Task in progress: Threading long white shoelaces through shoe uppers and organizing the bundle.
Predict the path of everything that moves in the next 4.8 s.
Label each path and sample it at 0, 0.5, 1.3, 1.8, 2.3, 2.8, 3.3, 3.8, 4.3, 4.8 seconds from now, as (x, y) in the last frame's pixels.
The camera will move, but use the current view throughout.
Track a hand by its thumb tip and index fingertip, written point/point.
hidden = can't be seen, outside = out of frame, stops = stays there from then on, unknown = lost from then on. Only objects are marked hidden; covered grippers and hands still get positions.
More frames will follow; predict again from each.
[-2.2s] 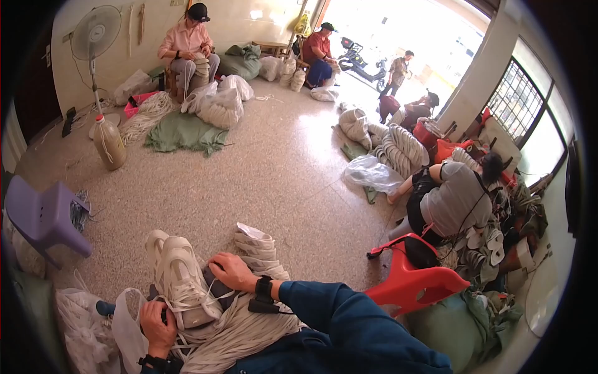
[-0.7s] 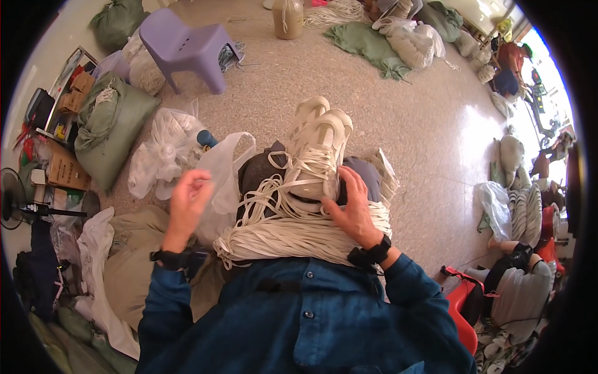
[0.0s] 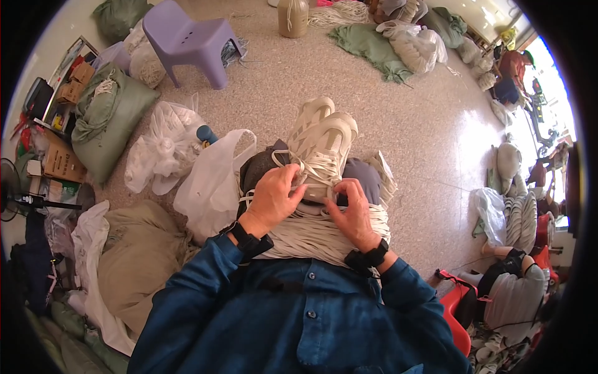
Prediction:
long white shoelace: (319, 170) (316, 173) (322, 180) (322, 178) (323, 177) (320, 175) (323, 178) stops
left hand: (304, 186)/(298, 172) (304, 184)/(299, 169) (299, 179)/(295, 177) (304, 170)/(303, 165) (311, 176)/(305, 179) (304, 174)/(300, 183) (311, 186)/(306, 181) (306, 191)/(300, 184) (300, 184)/(299, 175) (320, 192)/(316, 188)
right hand: (327, 200)/(338, 190) (312, 202)/(311, 198) (379, 205)/(383, 209) (357, 204)/(363, 191) (327, 202)/(343, 182) (328, 204)/(343, 185) (355, 199)/(359, 191) (335, 198)/(339, 195) (356, 230)/(358, 229) (336, 232)/(332, 221)

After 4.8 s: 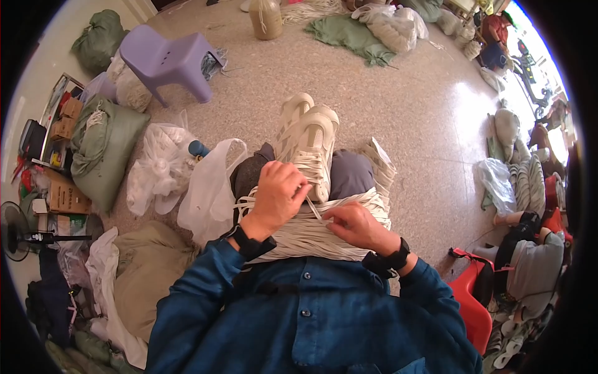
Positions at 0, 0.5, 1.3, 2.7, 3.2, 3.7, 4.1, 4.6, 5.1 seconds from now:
left hand: (308, 188)/(303, 185) (303, 190)/(308, 182) (190, 172)/(194, 168) (288, 184)/(285, 180) (278, 172)/(280, 162) (275, 187)/(275, 178) (249, 181)/(252, 174) (283, 181)/(280, 170) (289, 185)/(284, 171)
right hand: (332, 226)/(326, 216) (332, 224)/(329, 214) (372, 219)/(366, 224) (323, 188)/(328, 184) (320, 185)/(324, 170) (314, 200)/(313, 188) (325, 194)/(324, 190) (325, 181)/(326, 178) (327, 179)/(331, 179)

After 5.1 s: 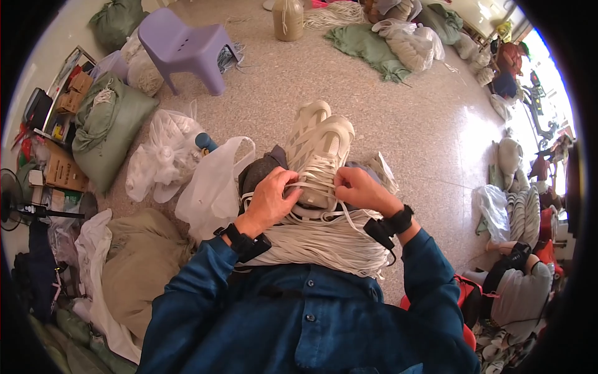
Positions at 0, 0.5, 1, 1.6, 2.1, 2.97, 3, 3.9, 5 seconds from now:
left hand: (299, 191)/(297, 176) (294, 188)/(297, 176) (230, 163)/(233, 161) (217, 160)/(216, 159) (298, 178)/(297, 180) (312, 203)/(309, 197) (315, 206)/(314, 198) (319, 196)/(319, 194) (316, 199)/(315, 188)
right hand: (338, 190)/(342, 190) (335, 204)/(341, 201) (372, 213)/(366, 217) (465, 190)/(458, 193) (376, 196)/(371, 194) (343, 196)/(343, 194) (343, 195)/(342, 194) (333, 205)/(339, 192) (339, 206)/(344, 200)

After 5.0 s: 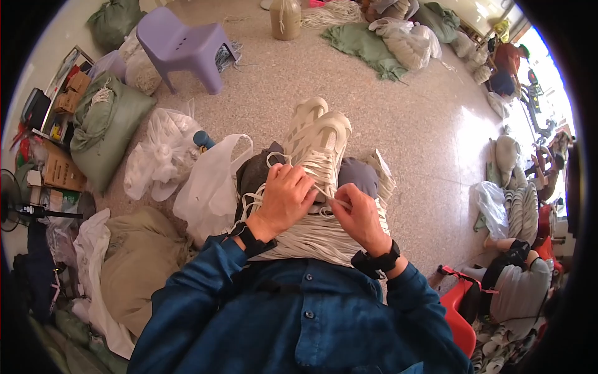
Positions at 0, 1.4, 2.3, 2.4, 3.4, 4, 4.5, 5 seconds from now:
long white shoelace: (318, 175) (310, 174) (311, 172) (312, 172) (318, 173) (312, 170) (311, 171) (306, 171)
left hand: (313, 194)/(312, 183) (285, 208)/(276, 197) (291, 184)/(289, 182) (291, 184)/(290, 182) (299, 170)/(302, 169) (307, 180)/(306, 177) (303, 184)/(304, 181) (292, 178)/(294, 172)
right hand: (336, 200)/(340, 195) (327, 202)/(336, 196) (332, 198)/(332, 194) (343, 201)/(344, 198) (352, 212)/(355, 208) (317, 185)/(314, 176) (315, 187)/(317, 183) (310, 183)/(313, 181)

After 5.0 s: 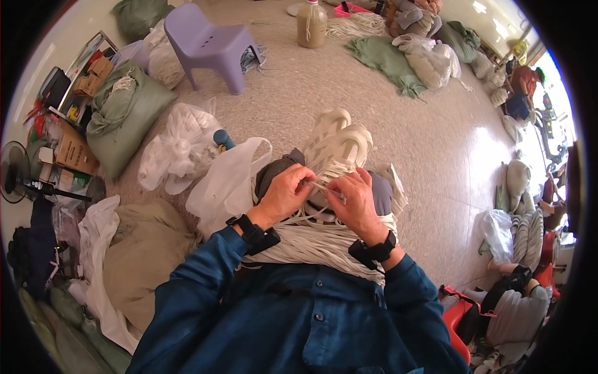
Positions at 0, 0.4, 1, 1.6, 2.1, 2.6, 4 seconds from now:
left hand: (312, 186)/(314, 180) (318, 182)/(321, 177) (324, 190)/(323, 190) (318, 185)/(319, 186) (312, 178)/(311, 182) (313, 181)/(311, 179) (314, 184)/(311, 181)
right hand: (329, 192)/(332, 190) (331, 190)/(331, 188) (332, 191)/(335, 190) (351, 209)/(354, 203) (358, 211)/(361, 205) (363, 212)/(365, 211) (351, 199)/(351, 196)

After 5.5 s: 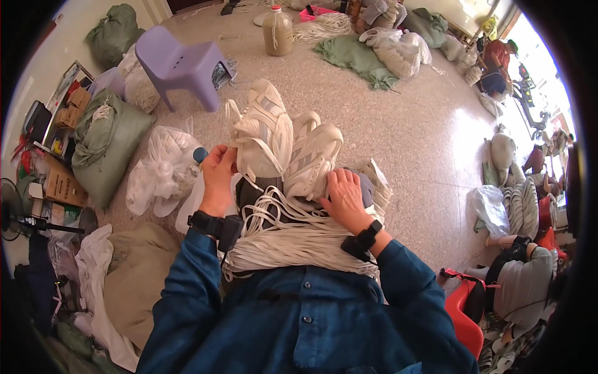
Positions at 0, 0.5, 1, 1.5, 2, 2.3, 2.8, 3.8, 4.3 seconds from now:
cream shoe upper: (263, 133) (250, 141) (263, 145) (313, 158) (309, 160) (310, 204) (310, 204) hidden hidden
cream shoe upper: (312, 163) (308, 162) (342, 157) (399, 167) (436, 127) (312, 165) (308, 159) (309, 166) (308, 161)
long white shoelace: (257, 126) (246, 135) (259, 135) (315, 157) (310, 159) hidden hidden hidden hidden
left hand: (232, 145)/(236, 150) (233, 153)/(238, 157) (237, 150)/(243, 155) (292, 167)/(289, 163) (288, 171)/(285, 166) (285, 170)/(284, 164) (296, 177)/(286, 162) (279, 174)/(283, 162) (286, 177)/(285, 171)
right hand: (322, 201)/(328, 177) (326, 192)/(324, 165) (368, 160)/(361, 148) (412, 183)/(412, 169) (438, 164)/(428, 147) (348, 179)/(348, 160) (327, 190)/(321, 174) (313, 197)/(316, 179) (314, 198)/(316, 178)

